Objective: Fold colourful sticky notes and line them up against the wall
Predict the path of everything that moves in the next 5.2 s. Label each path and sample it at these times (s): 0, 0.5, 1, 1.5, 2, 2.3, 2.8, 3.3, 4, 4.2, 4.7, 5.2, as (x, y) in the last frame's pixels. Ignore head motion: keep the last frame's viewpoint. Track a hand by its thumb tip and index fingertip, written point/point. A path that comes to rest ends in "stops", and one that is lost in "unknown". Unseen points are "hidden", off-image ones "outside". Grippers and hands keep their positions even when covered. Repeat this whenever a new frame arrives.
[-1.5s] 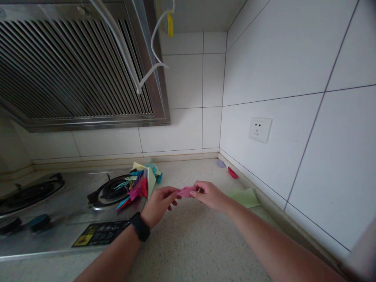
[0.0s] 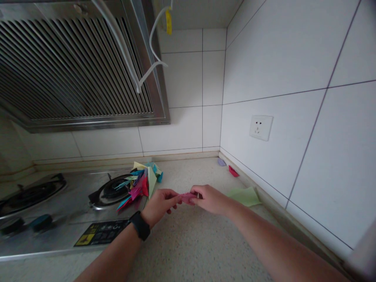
pink folded paper boat: (187, 197) (189, 197) (190, 196) (191, 195) (188, 198) (188, 199) (189, 207) (191, 197) (187, 197) (187, 196) (193, 185) (224, 158)
left hand: (182, 197)/(182, 201) (183, 198)/(180, 203) (183, 199)/(180, 204) (184, 201)/(180, 206) (187, 203)/(188, 209) (189, 204)/(191, 209) (190, 208)/(191, 216) (185, 198)/(184, 206) (183, 195)/(182, 203) (182, 193)/(182, 203) (177, 192)/(179, 196) (177, 197)/(179, 197)
right hand: (192, 200)/(191, 200) (193, 196)/(193, 200) (193, 194)/(189, 195) (194, 191)/(188, 191) (191, 194)/(186, 193) (188, 193)/(191, 199) (188, 196)/(192, 205) (192, 194)/(196, 199) (193, 203)/(190, 194) (193, 204)/(190, 197) (198, 191)/(196, 184) (224, 162)/(227, 162)

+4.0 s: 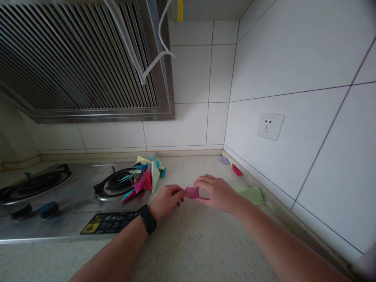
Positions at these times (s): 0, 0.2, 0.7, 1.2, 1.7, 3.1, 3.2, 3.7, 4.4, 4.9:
pink folded paper boat: (192, 193) (191, 192) (198, 181) (230, 156) (232, 157) (190, 196) (193, 197) (194, 195) (192, 192) (192, 196)
left hand: (187, 191)/(186, 199) (186, 189)/(185, 198) (181, 188)/(183, 192) (181, 193)/(183, 193) (181, 193)/(183, 197) (189, 196)/(190, 199) (190, 198)/(190, 201) (189, 197)/(189, 201) (187, 192)/(188, 197) (189, 197)/(190, 200)
right hand: (197, 200)/(195, 190) (197, 200)/(194, 194) (202, 188)/(200, 181) (229, 161)/(232, 160) (231, 160)/(233, 160) (193, 196)/(193, 199) (192, 195)/(193, 201) (195, 192)/(199, 198) (196, 192)/(196, 195) (194, 196)/(194, 198)

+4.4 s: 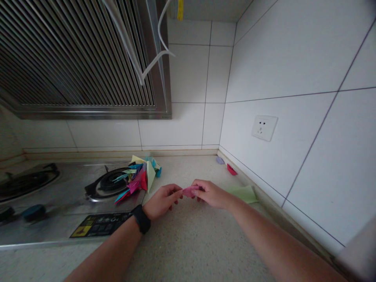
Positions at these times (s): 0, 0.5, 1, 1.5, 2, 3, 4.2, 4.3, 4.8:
pink folded paper boat: (189, 192) (188, 195) (188, 192) (187, 192) (186, 193) (185, 185) (184, 195) stops
left hand: (184, 192)/(184, 197) (185, 197)/(186, 199) (184, 199)/(188, 194) (183, 197)/(186, 192) (186, 199)/(186, 190) (179, 190)/(184, 196) (189, 198)/(189, 199) stops
right hand: (192, 192)/(192, 195) (190, 195)/(190, 197) (191, 189)/(190, 188) (192, 189)/(191, 187) (191, 192)/(190, 189) (192, 194)/(190, 186) (191, 200)/(196, 205) (191, 201)/(195, 206) (189, 199)/(193, 203)

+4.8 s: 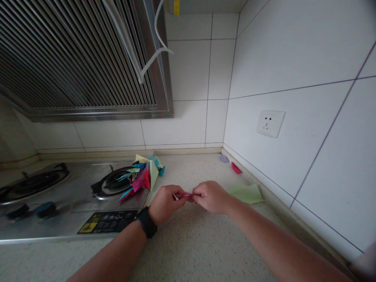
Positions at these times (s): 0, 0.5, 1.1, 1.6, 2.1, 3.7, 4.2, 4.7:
pink folded paper boat: (187, 196) (187, 195) (185, 190) (203, 166) (223, 156) (221, 156) hidden hidden
left hand: (189, 197)/(188, 199) (189, 193)/(190, 196) (184, 185)/(186, 189) (187, 194)/(190, 192) (186, 195)/(190, 197) stops
right hand: (192, 198)/(195, 202) (192, 197)/(198, 201) (194, 198)/(193, 191) (210, 173)/(211, 169) (224, 158)/(228, 156) (222, 156)/(225, 155) unknown

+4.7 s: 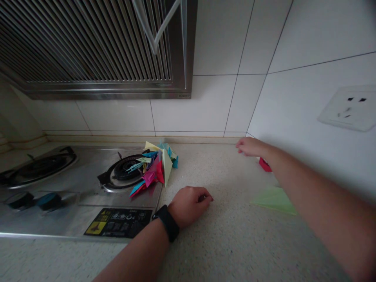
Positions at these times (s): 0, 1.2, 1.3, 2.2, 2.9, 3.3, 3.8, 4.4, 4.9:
light blue folded paper boat: hidden hidden hidden (132, 168) (199, 183) (214, 198) (212, 203) (212, 210) (218, 211)
left hand: (211, 198)/(214, 202) (201, 198)/(203, 198) (194, 192)/(196, 190) (132, 172)/(133, 167) (193, 185)/(194, 179) (208, 201)/(210, 191) (217, 210)/(212, 208) (221, 222)/(212, 218) (224, 221)/(218, 225)

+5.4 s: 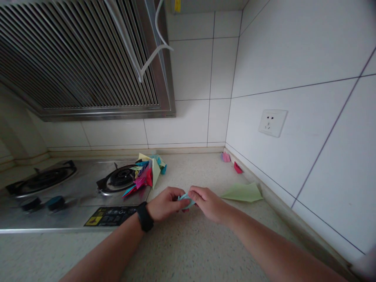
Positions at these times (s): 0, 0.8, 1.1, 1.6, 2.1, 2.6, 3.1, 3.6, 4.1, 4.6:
light blue folded paper boat: (187, 201) (188, 199) (188, 199) (189, 203) (190, 196) (190, 195) (189, 191) (189, 192) (188, 191) (191, 187)
left hand: (190, 202)/(189, 210) (192, 207)/(190, 211) (192, 205)/(190, 211) (190, 205)/(192, 215) (190, 203)/(191, 209) (188, 197)/(188, 207) (185, 190)/(181, 199) (184, 189)/(181, 200) (181, 188)/(180, 196) (182, 188)/(181, 196)
right hand: (188, 193)/(194, 204) (189, 190)/(194, 202) (189, 191)/(194, 203) (190, 192)/(192, 207) (192, 188)/(197, 200) (193, 189)/(199, 200) (195, 190)/(200, 197) (196, 200)/(194, 194) (197, 198)/(195, 195) (200, 195)/(197, 190)

